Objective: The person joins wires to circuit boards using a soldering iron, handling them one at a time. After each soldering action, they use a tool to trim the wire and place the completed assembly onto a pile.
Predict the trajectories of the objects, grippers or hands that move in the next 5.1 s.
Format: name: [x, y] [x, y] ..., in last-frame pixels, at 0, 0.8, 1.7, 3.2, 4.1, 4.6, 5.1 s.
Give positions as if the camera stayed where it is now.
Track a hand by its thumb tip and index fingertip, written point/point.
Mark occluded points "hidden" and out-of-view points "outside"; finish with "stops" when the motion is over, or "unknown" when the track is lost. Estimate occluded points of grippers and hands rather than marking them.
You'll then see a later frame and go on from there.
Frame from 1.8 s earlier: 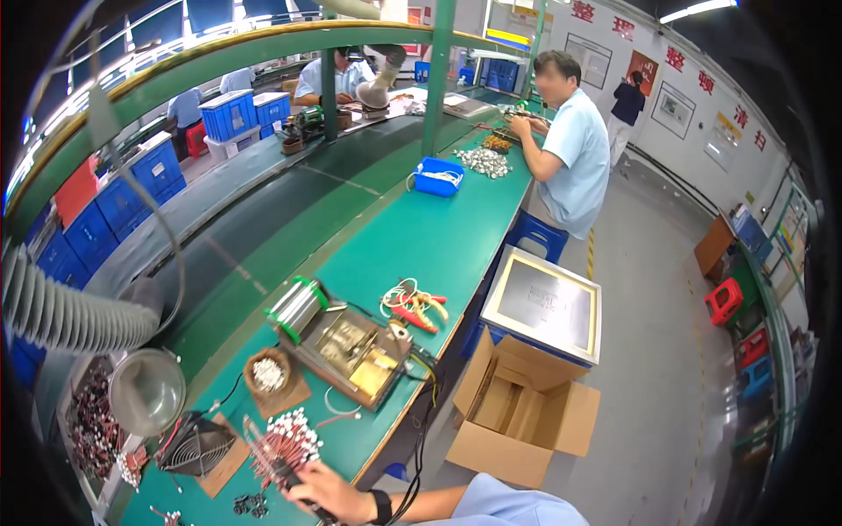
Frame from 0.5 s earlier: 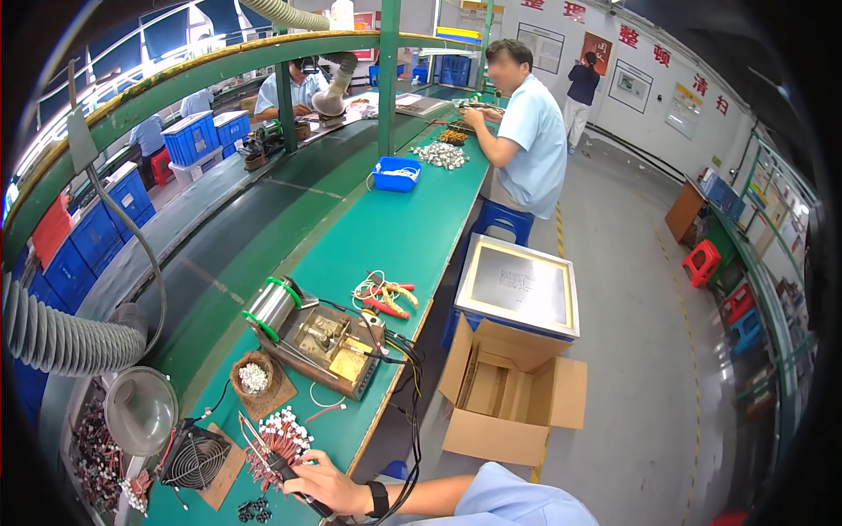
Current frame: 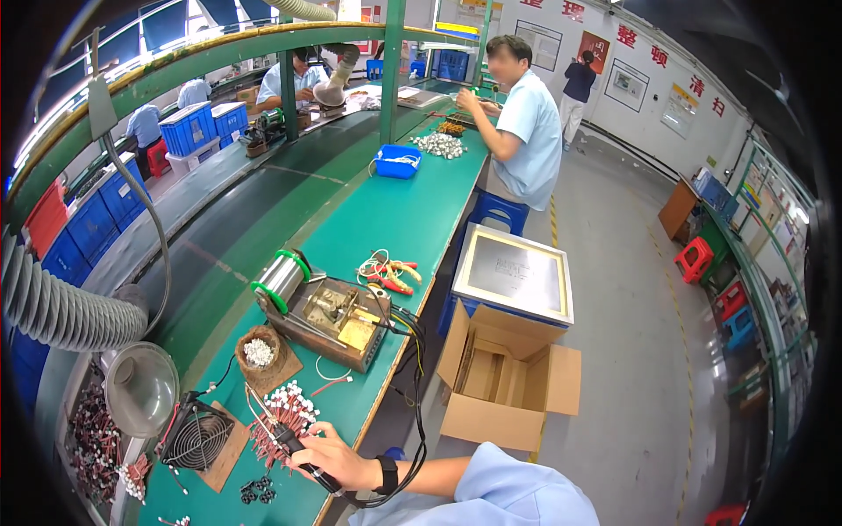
black soldering iron with solder feed tube: [287, 439] [262, 496] [269, 478] [269, 480] [268, 483] [271, 490] [292, 460]
left hand: outside outside [286, 514]/[283, 513] [286, 514]/[283, 513] [286, 516]/[282, 514] [288, 520]/[286, 520] [292, 523]/[283, 516]
right hand: [301, 466]/[294, 463] [295, 520]/[289, 519] [291, 507]/[287, 504] [296, 511]/[290, 507] [298, 511]/[290, 508] [302, 514]/[293, 514] [297, 496]/[297, 485]

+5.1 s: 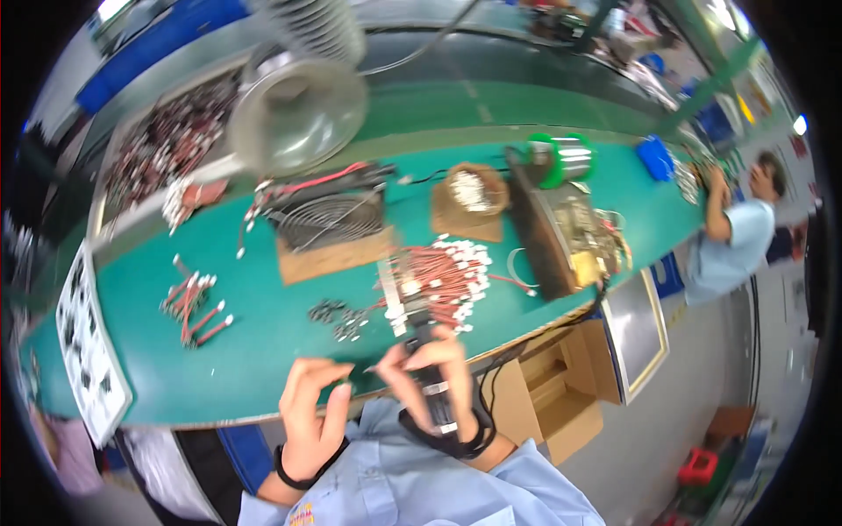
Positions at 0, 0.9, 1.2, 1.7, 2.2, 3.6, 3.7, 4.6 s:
black soldering iron with solder feed tube: [420, 329] [395, 318] [392, 321] [392, 324] [383, 345] [382, 328] [379, 330] [421, 404]
small green circuit board: [346, 379] [352, 389] [354, 388] [358, 395] [358, 406] hidden hidden [333, 363]
red-black wire with white connector: [371, 370] [372, 382] [372, 385] [376, 390] hidden hidden hidden [351, 335]
left hand: [343, 386]/[343, 375] [335, 382]/[355, 365] [337, 383]/[355, 365] [343, 390]/[358, 372] [348, 403]/[354, 388] [344, 406]/[342, 392] [345, 402]/[344, 388] [326, 361]/[317, 358]
right hand: [380, 364]/[405, 361] [368, 384]/[393, 366] [362, 389]/[384, 372] [364, 397]/[388, 378] [371, 404]/[390, 381] [366, 390]/[380, 362] [365, 390]/[379, 362] [419, 444]/[427, 406]

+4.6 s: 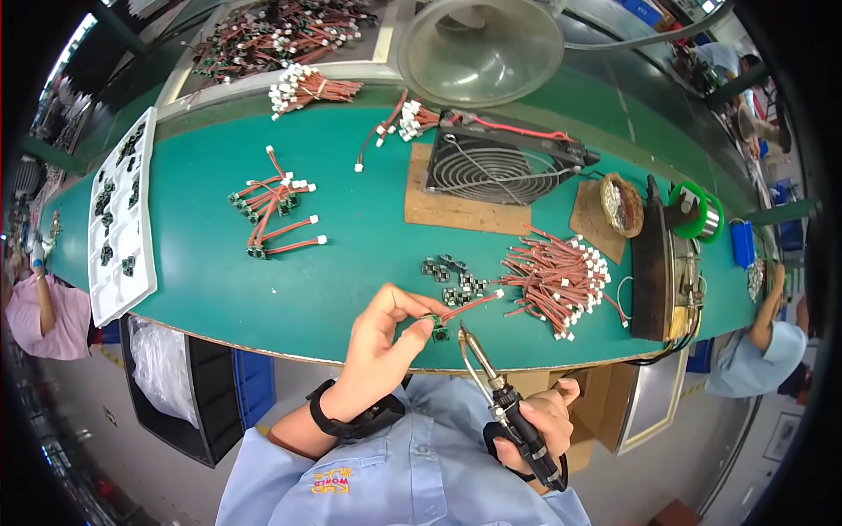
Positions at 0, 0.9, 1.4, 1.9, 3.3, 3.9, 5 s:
black soldering iron with solder feed tube: [507, 400] [493, 402] [492, 399] [493, 396] [613, 294] [564, 286] [585, 331]
small green circuit board: [438, 327] [437, 328] [436, 327] [437, 327] [421, 332] [433, 366] [466, 371]
red-black wire with white connector: [471, 305] [470, 309] [470, 307] [471, 307] [463, 317] [484, 348] hidden
left hand: [430, 322]/[422, 316] [432, 327]/[425, 319] [432, 326]/[424, 320] [433, 327]/[425, 319] [411, 320]/[405, 321] [418, 350]/[415, 344] [465, 378]/[474, 367]
right hand: [484, 438]/[517, 405] [478, 433]/[502, 406] [478, 431]/[502, 404] [478, 430]/[502, 401] [589, 309]/[610, 289] [525, 305]/[540, 302] [522, 377]/[571, 364]

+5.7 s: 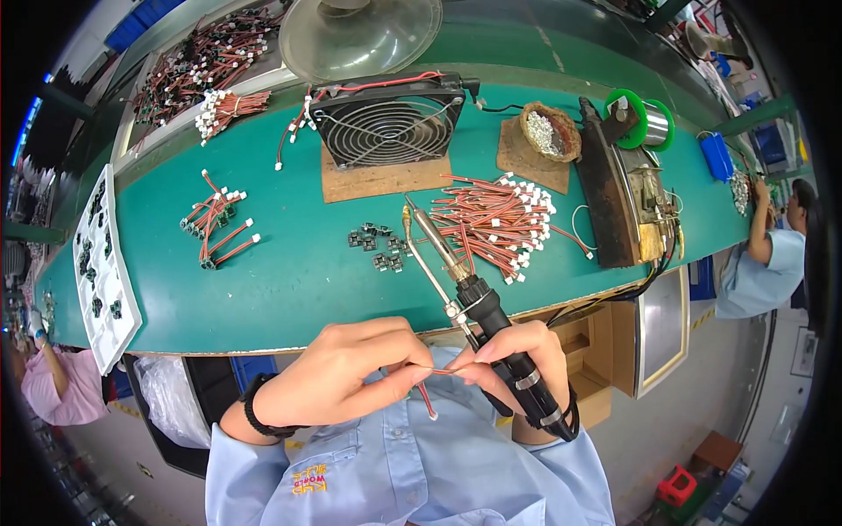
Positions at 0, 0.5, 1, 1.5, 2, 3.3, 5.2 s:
black soldering iron with solder feed tube: [478, 300] [473, 296] [501, 266] [502, 260] [477, 266] [476, 273] [475, 279]
small green circuit board: hidden hidden [435, 359] [407, 323] [397, 328] stops
red-black wire with white connector: [426, 398] [434, 370] [441, 340] [448, 309] [431, 318] [433, 322] [434, 326]
red-black wire with white connector: [449, 372] [453, 356] [458, 339] [444, 337] [418, 351] [434, 352] [432, 358]
left hand: [419, 379]/[422, 369] [418, 352]/[425, 341] [429, 352]/[435, 339] [397, 326]/[403, 289] [378, 326]/[408, 299] [374, 330]/[402, 301] [371, 336]/[394, 305]
right hand: [455, 374]/[482, 351] [465, 358]/[457, 330] [459, 340]/[503, 309] [448, 343]/[501, 306] [419, 355]/[471, 322] [419, 358]/[467, 333] [419, 363]/[466, 337]

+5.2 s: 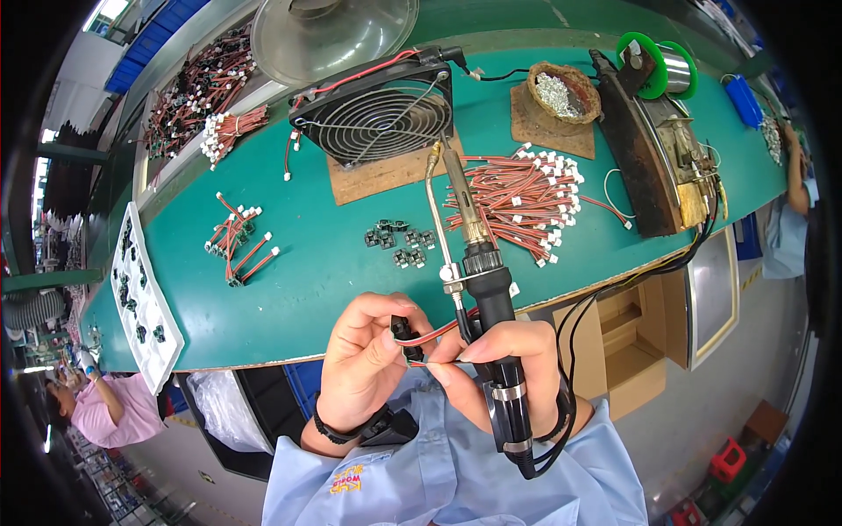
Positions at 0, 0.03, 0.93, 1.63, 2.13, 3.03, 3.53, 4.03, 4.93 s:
black soldering iron with solder feed tube: [485, 272] [486, 272] [470, 264] [477, 262] [472, 263] [471, 263] [476, 262] [470, 262] [486, 246]
red-black wire with white connector: [447, 327] [448, 327] [438, 317] [442, 315] [440, 318] [439, 321] [441, 317] [443, 319] [441, 298]
red-black wire with white connector: [445, 363] [445, 362] [442, 351] [445, 351] [444, 353] [444, 352] [446, 351] [444, 352] [455, 335]
left hand: [381, 345]/[403, 309] [382, 345]/[403, 308] [383, 337]/[396, 300] [382, 337]/[396, 298] [384, 339]/[395, 301] [391, 343]/[394, 306] [390, 341]/[393, 307] [396, 343]/[399, 306] [404, 341]/[398, 317]
right hand: [435, 367]/[477, 340] [436, 366]/[476, 340] [428, 359]/[462, 329] [428, 359]/[467, 332] [426, 361]/[465, 333] [428, 362]/[468, 333] [428, 359]/[473, 332] [438, 359]/[463, 333] [441, 345]/[479, 309]

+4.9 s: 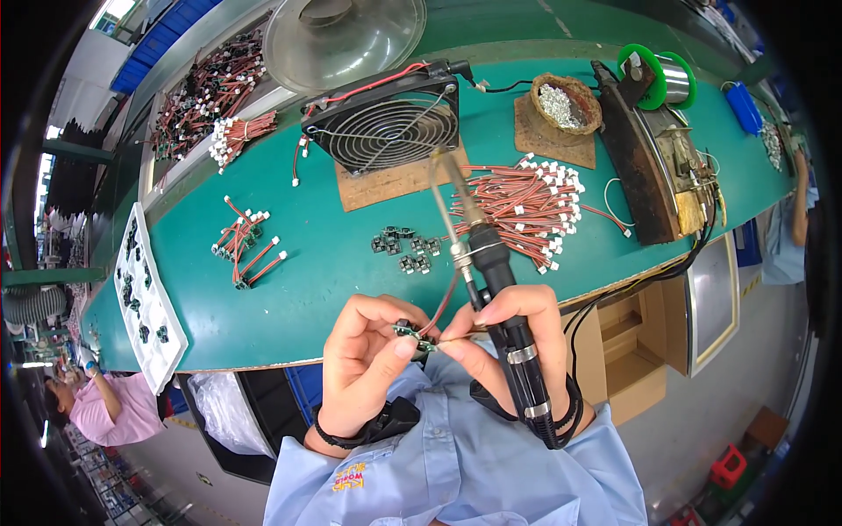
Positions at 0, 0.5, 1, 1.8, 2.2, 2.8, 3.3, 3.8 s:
black soldering iron with solder feed tube: [488, 252] [574, 249] [489, 352] [489, 352] [489, 351] [488, 355] [488, 361] [595, 205]
small green circuit board: [414, 337] [397, 309] [394, 278] [397, 281] [397, 281] [397, 282] [396, 282] [388, 307]
red-black wire with white connector: [445, 302] [415, 276] [404, 248] [406, 250] [406, 250] [406, 251] [405, 250] [403, 264]
red-black wire with white connector: [458, 338] [457, 303] [440, 266] [441, 267] [441, 267] [442, 267] [441, 266] [435, 290]
left hand: [409, 344]/[403, 321] [394, 306]/[391, 303] [387, 276]/[384, 277] [393, 280]/[389, 280] unknown
right hand: [445, 348]/[481, 313] [519, 357]/[571, 280] [490, 390]/[488, 359] [488, 392]/[485, 362] [486, 393]/[490, 359] [486, 395]/[486, 362] [491, 400]/[495, 365] [578, 228]/[599, 188]

